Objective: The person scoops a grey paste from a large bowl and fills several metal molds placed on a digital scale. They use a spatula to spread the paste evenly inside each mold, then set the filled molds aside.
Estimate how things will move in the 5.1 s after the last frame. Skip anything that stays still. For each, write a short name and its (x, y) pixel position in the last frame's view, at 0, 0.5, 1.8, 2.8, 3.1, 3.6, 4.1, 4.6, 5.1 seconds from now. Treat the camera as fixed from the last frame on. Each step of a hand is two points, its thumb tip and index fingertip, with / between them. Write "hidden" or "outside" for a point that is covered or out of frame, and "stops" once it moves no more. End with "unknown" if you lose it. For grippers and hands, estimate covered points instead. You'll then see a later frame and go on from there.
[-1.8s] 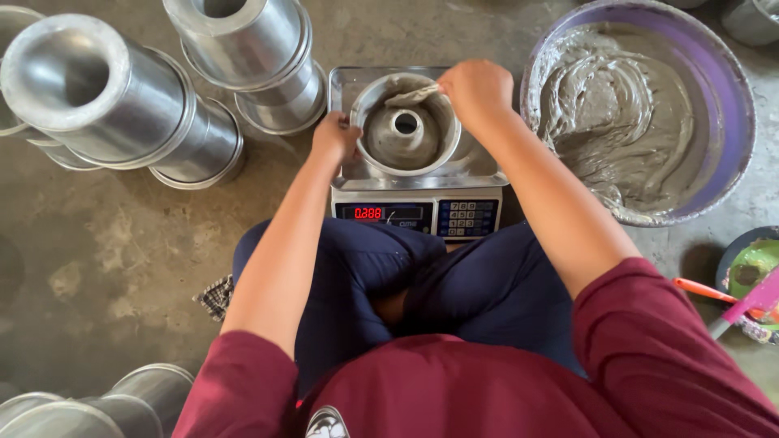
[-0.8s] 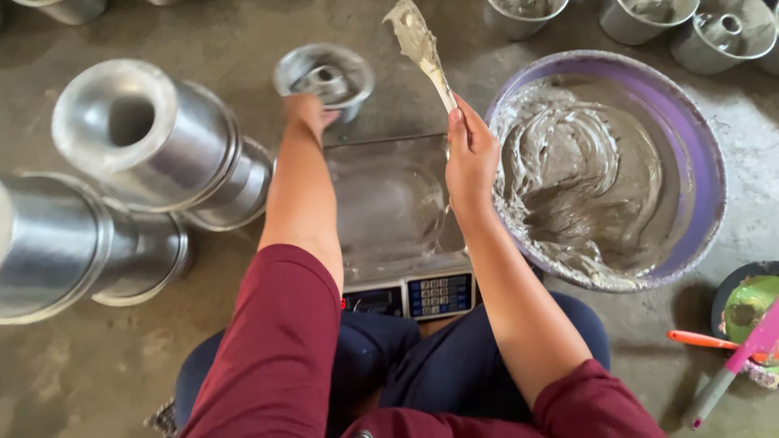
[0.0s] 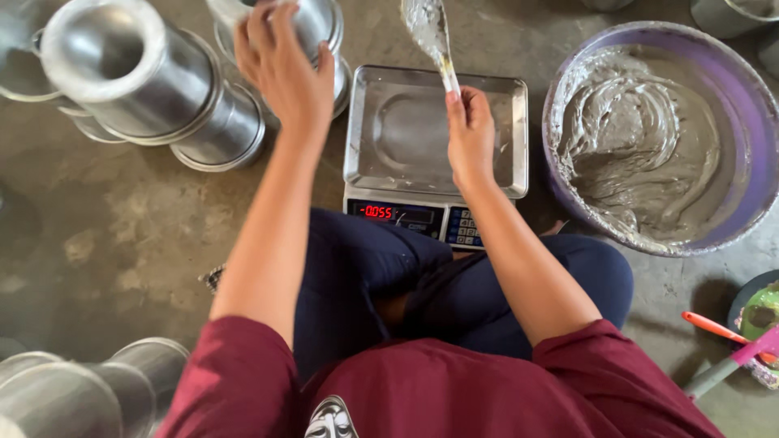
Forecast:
white spatula: (446, 66) (504, 77) (668, 155) (603, 154) (682, 120) (642, 125) (700, 147) (616, 201) (688, 146)
metal tube mold: (278, 22) (370, 63) (503, 164) (500, 163) (546, 166) (550, 179) (535, 171) (506, 162) (529, 163)
left hand: (320, 55)/(292, 20) (358, 55)/(320, 23) (459, 175)/(464, 173) (458, 175)/(457, 171) (506, 173)/(492, 165) (501, 181)/(500, 176) (487, 184)/(489, 181) (452, 174)/(456, 173) (475, 178)/(475, 178)
right hand: (453, 91)/(449, 96) (502, 106)/(498, 106) (690, 171)/(675, 168) (607, 157)/(603, 156) (698, 137)/(692, 131) (701, 156)/(693, 157) (693, 162)/(687, 162) (627, 203)/(631, 202) (694, 157)/(687, 148)

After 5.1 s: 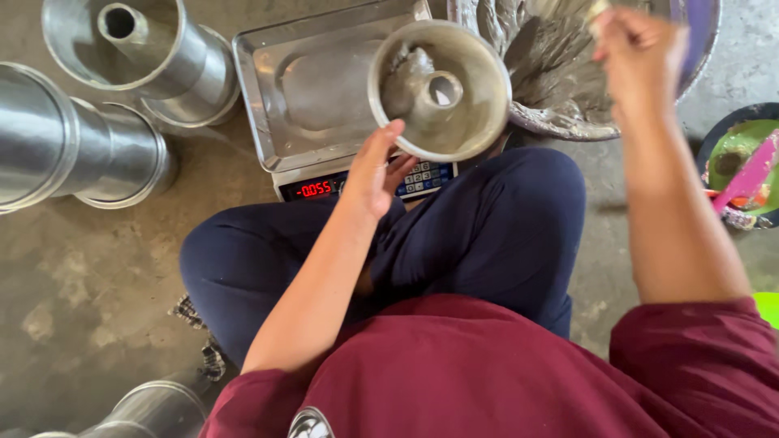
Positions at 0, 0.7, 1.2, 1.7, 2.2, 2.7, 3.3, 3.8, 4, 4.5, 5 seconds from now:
white spatula: (596, 15) (499, 49) (384, 40) (492, 74) (560, 96) (567, 80) (564, 46) (554, 39) (547, 45) (553, 93) (427, 47)
metal tube mold: (439, 92) (445, 96) (330, 93) (335, 99) (335, 99) (335, 99) (335, 99) (335, 99) (335, 99) (335, 99) (324, 96)
left hand: (392, 128)/(398, 127) (411, 140)/(396, 129) (333, 139)/(331, 134) (333, 174)/(334, 162) (327, 173)/(330, 161) (282, 172)/(281, 162) (265, 166)/(269, 158) (263, 167)/(266, 160) (266, 170)/(267, 159) (264, 169)/(266, 158) (297, 141)/(300, 133)
right hand: (606, 24)/(596, 17) (525, 44)/(529, 43) (389, 50)/(380, 41) (569, 3)/outside (573, 95)/(572, 88) (573, 89)/(567, 84) (585, 57)/(573, 42) (568, 46)/(563, 32) (561, 48)/(556, 34) (568, 75)/(565, 68) (458, 44)/(453, 34)

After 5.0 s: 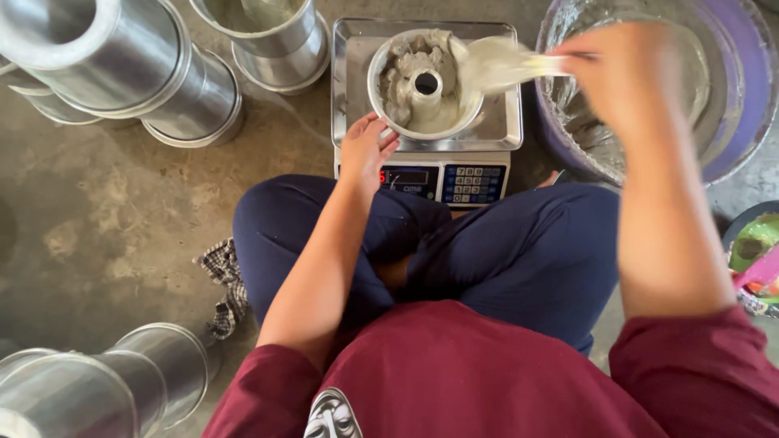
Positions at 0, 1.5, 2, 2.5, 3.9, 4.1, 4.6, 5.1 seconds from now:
white spatula: (538, 66) (439, 28) (391, 78) (397, 63) (464, 75) (500, 37) outside outside
metal tube mold: (426, 85) (435, 90) (432, 94) (427, 91) (416, 80) (420, 60) outside outside
left hand: (380, 121)/(382, 114) (387, 102)/(386, 94) (382, 94)/(384, 88) (375, 85)/(377, 77) (409, 128)/(407, 132) (397, 100)/(391, 96) outside outside
right hand: (569, 69)/(566, 60) (444, 28)/(456, 10) (396, 65)/(405, 34) (414, 52)/(415, 39) (490, 86)/(487, 80) (528, 64)/(526, 49) (561, 27)/(559, 13) (570, 28)/(571, 14)

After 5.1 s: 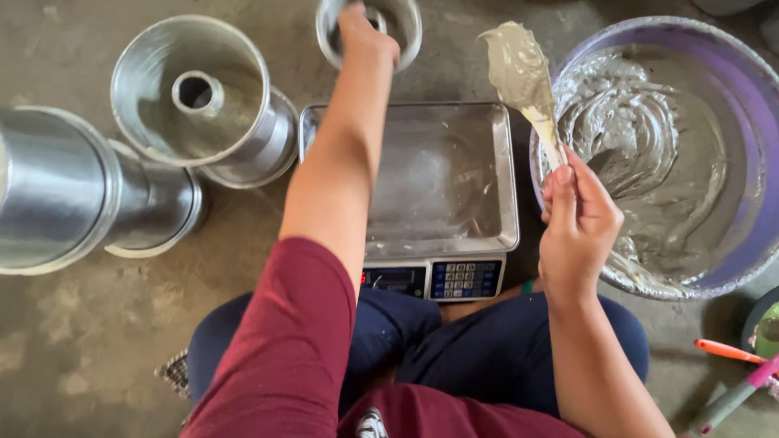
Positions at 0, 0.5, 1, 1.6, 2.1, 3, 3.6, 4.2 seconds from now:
white spatula: (543, 125) (538, 121) (518, 148) (676, 204) (613, 220) (608, 221) (717, 210) (621, 234)
metal tube mold: (197, 95) (197, 95) (211, 96) (456, 199) (473, 208) (471, 212) (565, 228) (567, 263)
left hand: (351, 1)/outside outside (198, 140)/(226, 148) (410, 249)/(415, 243) (426, 250)/(429, 235) (428, 247)/(419, 226) (520, 248)/(493, 222) (531, 294)/(479, 239)
right hand: (562, 165)/(562, 144) (554, 163)/(553, 143) (542, 192)/(540, 170) (675, 230)/(678, 222) (650, 225)/(639, 221) (616, 226)/(616, 222) (761, 242)/(759, 237) (699, 241)/(680, 248)

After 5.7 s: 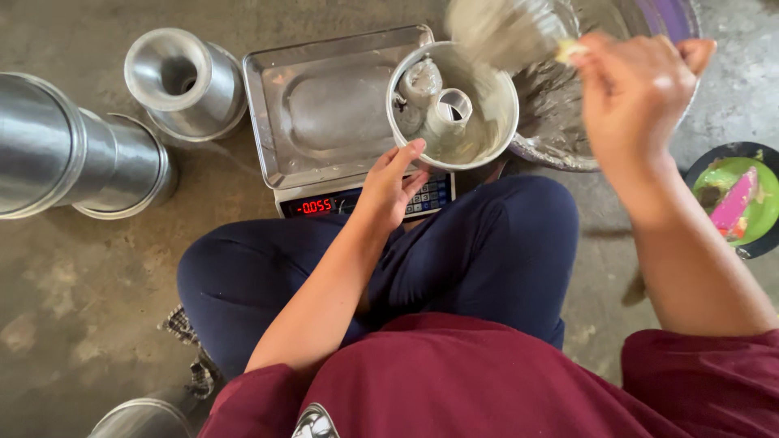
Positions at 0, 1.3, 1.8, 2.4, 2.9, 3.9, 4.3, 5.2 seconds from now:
white spatula: (566, 51) (600, 16) (570, 99) (526, 78) (523, 54) (561, 77) (539, 101) (336, 75)
metal tube mold: (452, 107) (332, 116) (332, 116) (332, 116) (332, 116) (332, 116) (332, 116) (316, 128)
left hand: (414, 146)/(419, 145) (330, 192)/(324, 184) (283, 183)/(277, 174) (282, 186)/(275, 177) (311, 147)/(306, 141) (369, 186)/(361, 173) (322, 174)/(315, 164) (328, 153)/(308, 130)
right hand: (587, 66)/(583, 62) (576, 54)/(577, 52) (571, 119)/(564, 115) (546, 85)/(534, 84) (538, 64)/(537, 50) (565, 88)/(553, 86) (552, 93)/(551, 99) (331, 77)/(334, 71)

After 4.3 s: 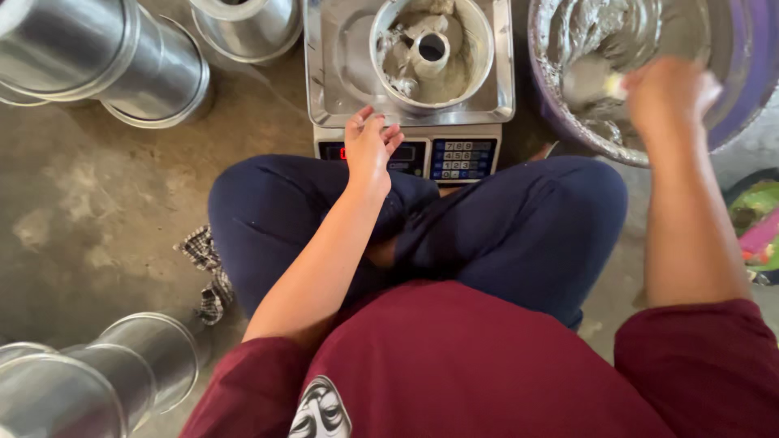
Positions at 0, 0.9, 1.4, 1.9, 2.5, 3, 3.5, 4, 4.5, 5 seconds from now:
white spatula: (615, 85) (419, 15) (394, 78) outside outside outside (420, 16) (423, 26) outside outside
metal tube mold: (431, 51) (410, 55) (409, 67) (391, 54) (382, 53) (375, 58) (378, 60) (381, 56) outside outside
left hand: (378, 120)/(371, 109) (391, 99)/(373, 72) (364, 58)/(368, 48) (357, 85)/(354, 81) (346, 89)/(330, 71) (350, 103)/(341, 100) (353, 111)/(346, 104) (347, 90)/(338, 81) (345, 48)/(338, 43) outside
right hand: (631, 78)/(628, 85) (413, 16)/(418, 11) (398, 60)/(384, 59) (413, 0)/outside outside outside (443, 7)/(448, 5) (449, 24)/(445, 28) outside outside

